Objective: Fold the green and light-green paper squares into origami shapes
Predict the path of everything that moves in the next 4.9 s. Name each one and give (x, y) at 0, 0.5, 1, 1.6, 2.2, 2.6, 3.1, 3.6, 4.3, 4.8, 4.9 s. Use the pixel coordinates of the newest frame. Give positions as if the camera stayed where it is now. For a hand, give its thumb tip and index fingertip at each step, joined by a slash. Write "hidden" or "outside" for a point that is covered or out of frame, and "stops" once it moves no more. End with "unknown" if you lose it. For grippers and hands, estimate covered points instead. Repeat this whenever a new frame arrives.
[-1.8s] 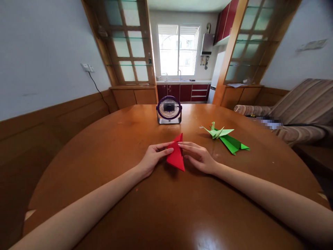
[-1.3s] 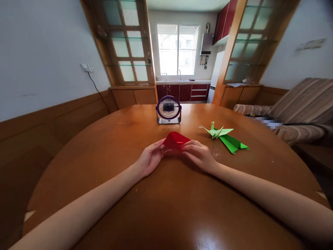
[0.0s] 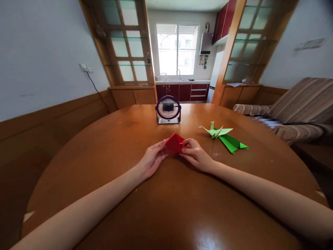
red origami paper: (175, 143) (176, 143) (171, 147) (173, 150) (195, 140) (201, 137) (199, 134) stops
left hand: (166, 141)/(171, 142) (168, 143)/(171, 138) (159, 141)/(164, 140) (168, 141)/(173, 145) (164, 139)/(167, 142) (165, 141)/(169, 143) (167, 141)/(169, 143) (163, 138)/(166, 140) (170, 157)/(173, 151) stops
right hand: (181, 154)/(177, 154) (183, 155)/(178, 155) (189, 149)/(183, 146) (180, 154)/(173, 153) (194, 136)/(189, 137) (202, 133)/(197, 134) (199, 132)/(196, 132) (199, 116)/(197, 118) (178, 160)/(171, 154) (178, 162)/(172, 155) (179, 162)/(173, 157)

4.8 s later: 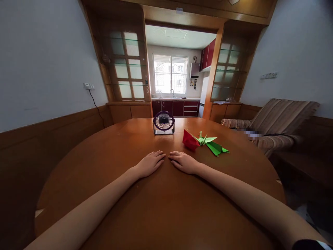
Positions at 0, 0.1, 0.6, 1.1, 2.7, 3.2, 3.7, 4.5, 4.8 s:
red origami paper: (190, 142) (190, 142) (190, 142) (190, 141) hidden (172, 145) (165, 142) (165, 145) (166, 145)
right hand: (172, 162)/(167, 158) (173, 162)/(168, 159) (191, 154)/(183, 153) (196, 148)/(194, 146) unknown

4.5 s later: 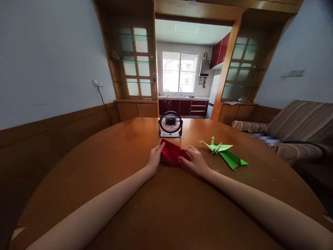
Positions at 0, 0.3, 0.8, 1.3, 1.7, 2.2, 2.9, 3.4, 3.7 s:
red origami paper: (173, 153) (174, 152) (174, 153) (177, 156) (178, 157) (180, 154) (174, 152) (174, 156) (174, 156)
left hand: (166, 143)/(167, 150) (166, 143)/(166, 149) (169, 142)/(168, 146) (173, 141)/(170, 140) (173, 149)/(171, 144) (175, 145)/(173, 143) (165, 146)/(162, 142) (161, 148)/(164, 136) (168, 149)/(167, 149)
right hand: (179, 157)/(178, 151) (182, 161)/(180, 153) (183, 159)/(179, 158) (181, 159)/(179, 154) (188, 155)/(185, 148) (189, 151)/(192, 150) (189, 154)/(188, 148) stops

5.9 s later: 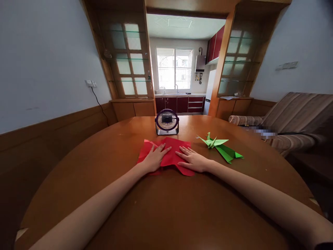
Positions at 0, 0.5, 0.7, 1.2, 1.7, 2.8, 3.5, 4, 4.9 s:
red origami paper: (166, 154) (147, 166) (145, 166) (138, 166) stops
light-green paper crane: (212, 142) (212, 142) (215, 140) (172, 136) (169, 141) (172, 142) (173, 141) (167, 138) (174, 142)
left hand: (163, 156)/(170, 147) (147, 171)/(150, 157) (158, 160)/(153, 156) (168, 144)/(167, 137) (164, 144)/(163, 144) (165, 148)/(169, 147) (167, 149)/(170, 146) (164, 142)/(166, 142) (171, 145)/(171, 144)
right hand: (180, 164)/(175, 153) (196, 145)/(193, 137) (210, 144)/(212, 138) (180, 147)/(178, 145) (178, 146)/(179, 138) (183, 142)/(182, 144) (182, 145)/(178, 144) (184, 143)/(187, 134) (175, 152)/(174, 147)

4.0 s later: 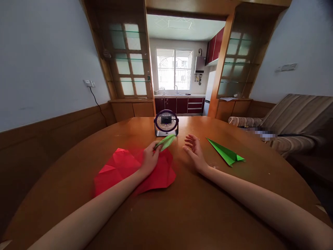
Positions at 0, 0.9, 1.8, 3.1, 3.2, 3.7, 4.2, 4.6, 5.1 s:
light-green paper crane: (166, 142) (173, 147) (175, 148) (170, 145) (170, 146) (175, 144) (174, 149) stops
left hand: (162, 145)/(164, 145) (170, 149)/(170, 147) (178, 159)/(177, 151) (173, 151)/(171, 146) (173, 151)/(171, 146) (171, 151)/(170, 144) (175, 154)/(173, 154) (176, 155)/(171, 153) (175, 155)/(169, 149)
right hand: (184, 147)/(188, 136) (175, 156)/(174, 150) (179, 152)/(181, 144) (178, 152)/(177, 150) (178, 152)/(177, 150) (177, 153)/(177, 152) (176, 157)/(175, 153) (177, 154)/(176, 152) (178, 152)/(178, 152)

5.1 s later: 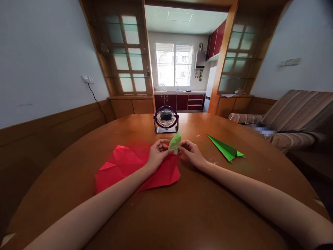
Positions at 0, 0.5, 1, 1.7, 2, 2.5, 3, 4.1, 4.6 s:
red origami paper: (136, 167) (136, 167) (136, 167) (142, 173) (143, 175) (143, 176) (140, 177) (131, 175) (131, 175)
light-green paper crane: (175, 143) (175, 145) (172, 149) (176, 150) (176, 152) (176, 152) (175, 150) (179, 147) (179, 148)
left hand: (176, 151)/(170, 145) (174, 148)/(173, 138) (169, 145)/(169, 139) (174, 146)/(174, 144) (174, 143)/(174, 146) (172, 146)/(174, 147) (177, 148)/(174, 142) (176, 150)/(183, 143) (177, 150)/(184, 151)
right hand: (178, 148)/(179, 148) (177, 150)/(175, 145) (179, 158)/(172, 160) (177, 150)/(182, 139) (178, 150)/(182, 144) (178, 151)/(178, 148) (177, 153)/(173, 148) (180, 145)/(177, 147) (181, 146)/(177, 147)

